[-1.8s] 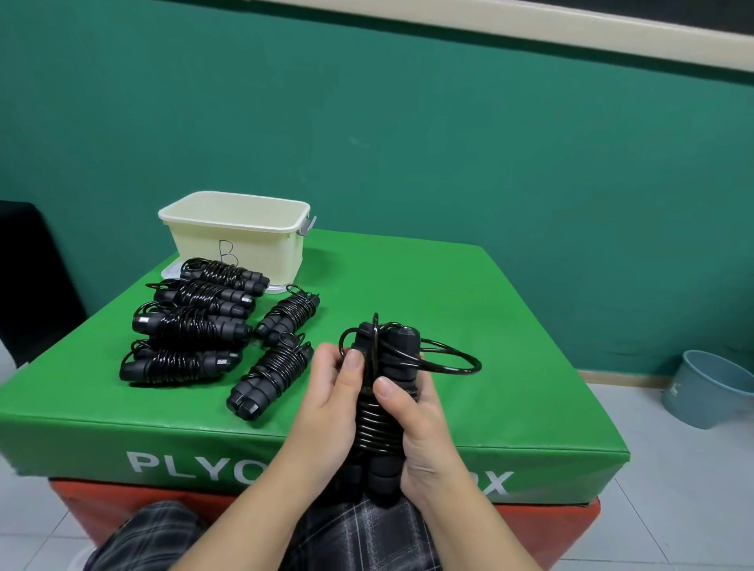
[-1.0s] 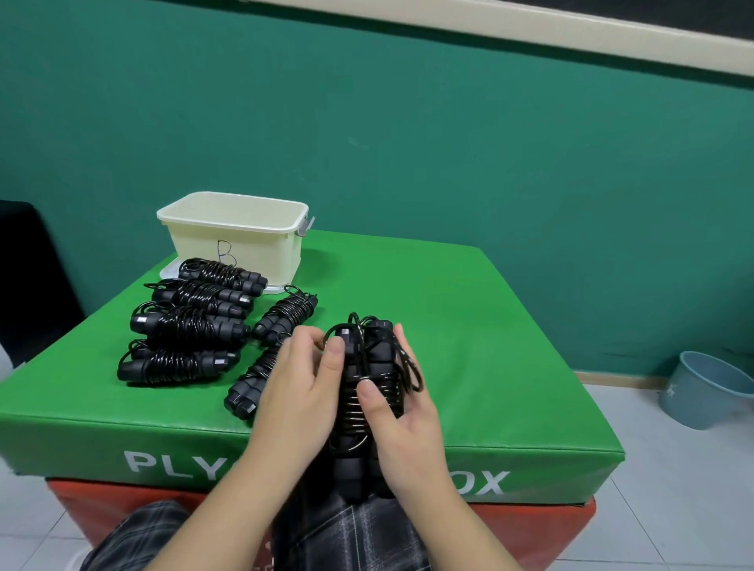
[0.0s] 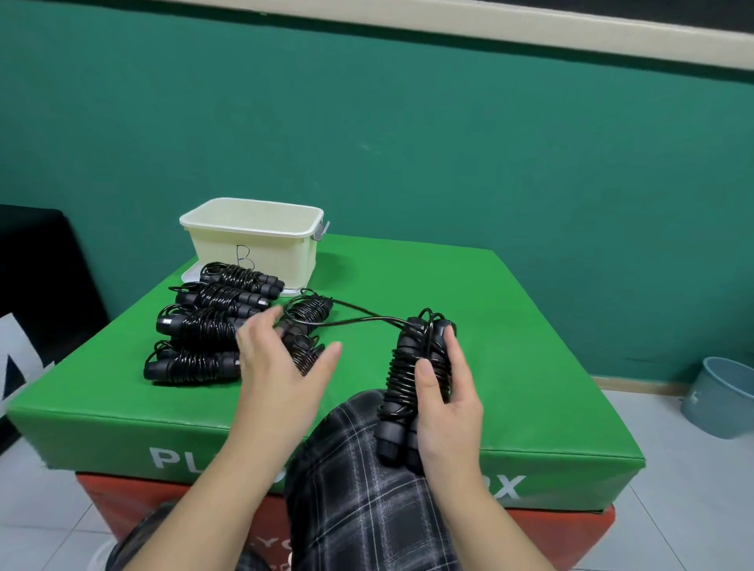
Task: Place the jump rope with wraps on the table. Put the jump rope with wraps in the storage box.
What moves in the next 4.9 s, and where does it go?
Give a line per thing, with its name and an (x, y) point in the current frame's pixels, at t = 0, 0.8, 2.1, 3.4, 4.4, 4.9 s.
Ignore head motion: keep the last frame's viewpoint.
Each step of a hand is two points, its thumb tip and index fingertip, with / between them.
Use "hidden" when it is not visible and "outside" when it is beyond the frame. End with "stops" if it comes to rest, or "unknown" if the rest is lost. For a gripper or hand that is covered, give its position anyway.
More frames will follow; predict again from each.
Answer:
black wrapped jump rope: (415, 389) (390, 384) (327, 330) (290, 343) (325, 335) (363, 338)
white storage box marked B: (256, 243) (256, 243) (256, 243) (273, 235) (516, 309) (604, 355)
white plastic box lid: (243, 283) (243, 283) (243, 283) (259, 272) (482, 349) (545, 393)
left hand: (337, 342)/(292, 310) (389, 342)/(347, 379) (322, 299)/(327, 304) (284, 315)/(293, 324) (336, 294)/(321, 314) (378, 296)/(366, 314)
right hand: (413, 359)/(439, 326) (351, 388)/(412, 325) (318, 314)/(312, 308) (309, 236)/(271, 223) (529, 323)/(493, 284) (540, 342)/(538, 329)

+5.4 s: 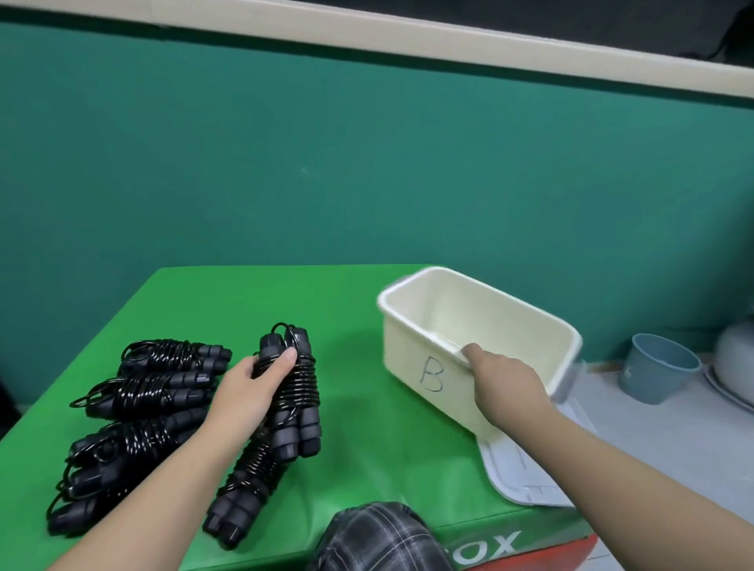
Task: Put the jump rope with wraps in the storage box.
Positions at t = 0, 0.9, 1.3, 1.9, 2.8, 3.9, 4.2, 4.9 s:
black wrapped jump rope: (291, 391) (366, 344) (379, 323) (387, 323) (458, 312) (443, 329) (443, 328) (394, 342)
white storage box marked B: (475, 351) (392, 382) stops
black wrapped jump rope: (247, 489) (247, 489) (247, 489) (256, 457) (362, 354) (351, 376) (361, 343) (361, 343)
left hand: (295, 348)/(288, 362) (366, 303)/(342, 295) (322, 309)/(307, 282) (279, 467)/(271, 409) (376, 360)/(379, 322) (356, 354)/(357, 351) (414, 329)/(417, 341) (396, 324)/(396, 332)
right hand: (497, 374)/(472, 356) (383, 374)/(389, 335) (360, 351)/(381, 299) (377, 349)/(393, 316) (441, 332)/(467, 295) (428, 350)/(453, 308) (429, 346)/(449, 307) (387, 351)/(395, 335)

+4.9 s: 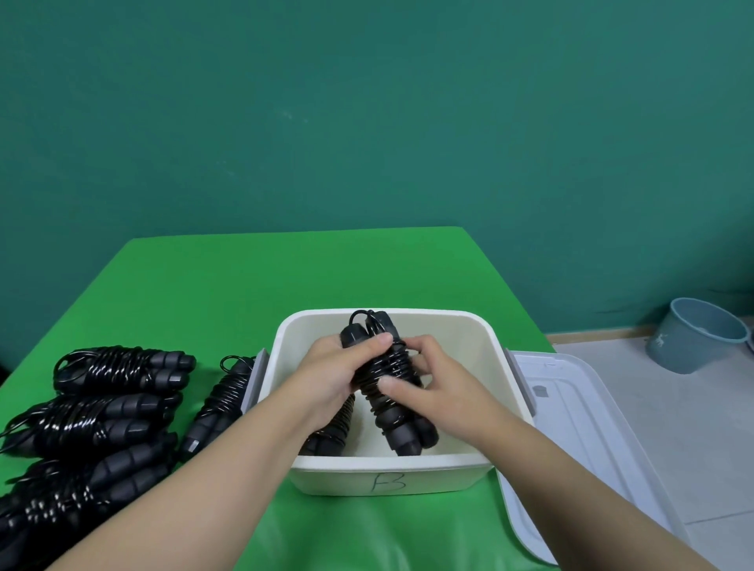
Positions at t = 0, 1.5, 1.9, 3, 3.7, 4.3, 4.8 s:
black wrapped jump rope: (386, 380) (384, 416) (384, 426) (378, 425) (366, 449) (377, 442) (376, 442)
black wrapped jump rope: (220, 407) (220, 407) (220, 407) (223, 357) (393, 391) (418, 409) (430, 425)
left hand: (393, 340)/(395, 345) (394, 373)/(364, 389) (387, 385)/(364, 401) (256, 358)/(214, 325) (423, 386)/(379, 344) (396, 409)/(390, 356) (397, 447)/(391, 397)
right hand: (380, 379)/(392, 350) (402, 379)/(417, 388) (381, 407)/(408, 400) (373, 403)/(401, 403) (395, 341)/(374, 367) (388, 373)/(394, 375) (403, 394)/(414, 399)

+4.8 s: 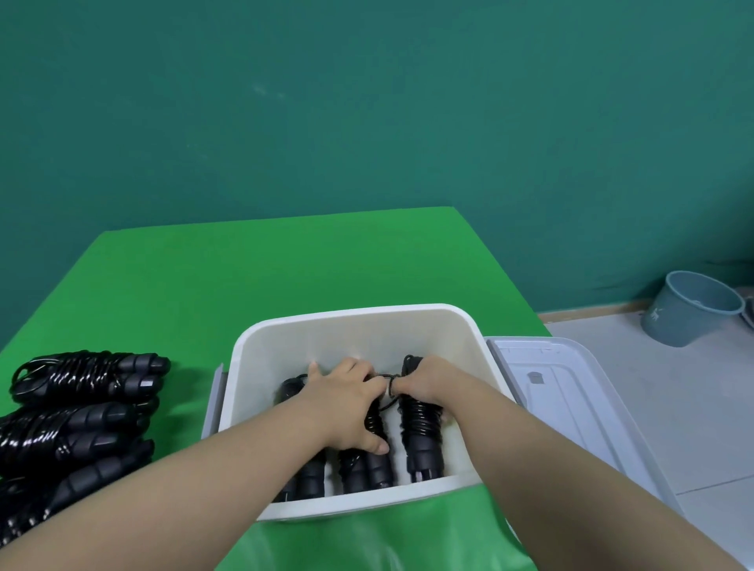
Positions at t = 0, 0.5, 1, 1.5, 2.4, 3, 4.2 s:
black wrapped jump rope: (364, 441) (357, 440) (357, 438) (357, 440) (357, 440) (350, 458) (350, 458)
black wrapped jump rope: (421, 421) (408, 421) (410, 417) (414, 416) (403, 421) stops
left hand: (387, 445)/(381, 391) (379, 446)/(375, 378) (378, 444)/(371, 369) (380, 446)/(374, 371) (380, 444)/(372, 371) (305, 339)/(311, 318) (115, 405)/(109, 398)

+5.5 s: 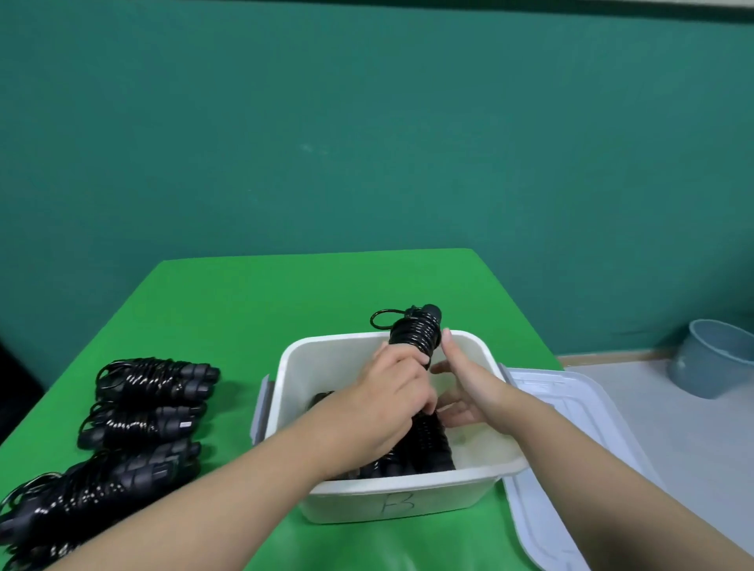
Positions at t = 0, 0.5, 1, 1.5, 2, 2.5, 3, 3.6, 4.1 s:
black wrapped jump rope: (430, 441) (430, 441) (436, 468) (426, 446) (424, 443) (426, 447) (415, 424) stops
black wrapped jump rope: (412, 359) (429, 400) (433, 404) (453, 404) (453, 425) (456, 435) (440, 398) (450, 415) (450, 415)
bunch of black wrapped jump ropes: (100, 497) (100, 497) (100, 497) (100, 497) (100, 497) (100, 497) (100, 497) (7, 544) (24, 530)
left hand: (402, 401)/(427, 401) (420, 406)/(431, 404) (416, 421)/(421, 409) (447, 444)/(431, 402) (446, 442)/(420, 380) (448, 444)/(424, 383) (379, 373)/(382, 351) (116, 501)/(70, 464) (60, 480)/(44, 503)
right hand: (436, 329)/(420, 374) (413, 368)/(415, 391) (422, 369)/(426, 380) (432, 372)/(464, 369) (426, 402)/(453, 394) (452, 440)/(441, 379) (441, 423)/(437, 400) (146, 477)/(140, 438) (100, 495)/(131, 481)

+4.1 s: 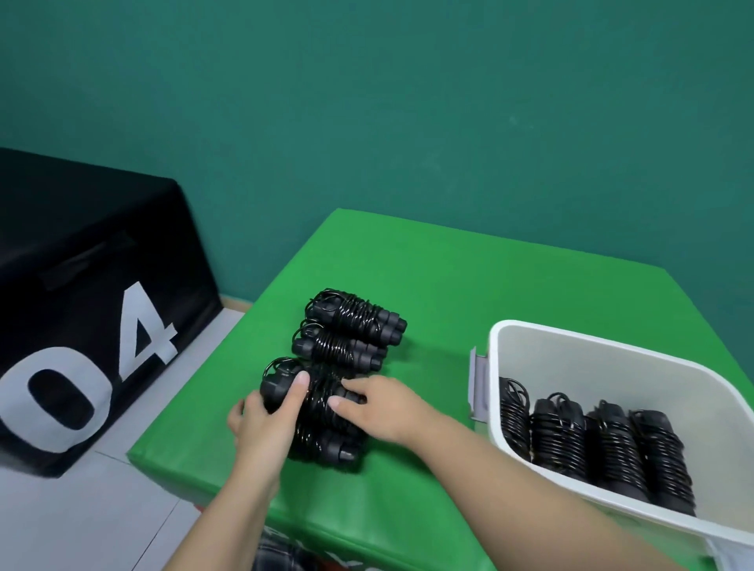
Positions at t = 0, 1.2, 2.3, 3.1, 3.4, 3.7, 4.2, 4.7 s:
bunch of black wrapped jump ropes: (316, 410) (313, 415) (453, 338) (529, 403) (524, 401) (519, 403) (526, 414) (528, 413)
black wrapped jump rope: (356, 318) (347, 352) (531, 284) (661, 411) (650, 413) (679, 421) (678, 428) (692, 429)
left hand: (304, 375)/(281, 387) (305, 387)/(285, 379) (470, 316)/(429, 275) (600, 431)/(541, 367) (571, 445)/(554, 357) (581, 431)/(532, 356) (590, 409)/(593, 373) (625, 395)/(619, 383)
right hand: (328, 398)/(338, 395) (334, 378)/(345, 358) (521, 307)/(511, 281) (633, 425)/(652, 412) (629, 431)/(648, 406) (651, 419)/(659, 414) (656, 412)/(630, 423) (674, 409)/(647, 418)

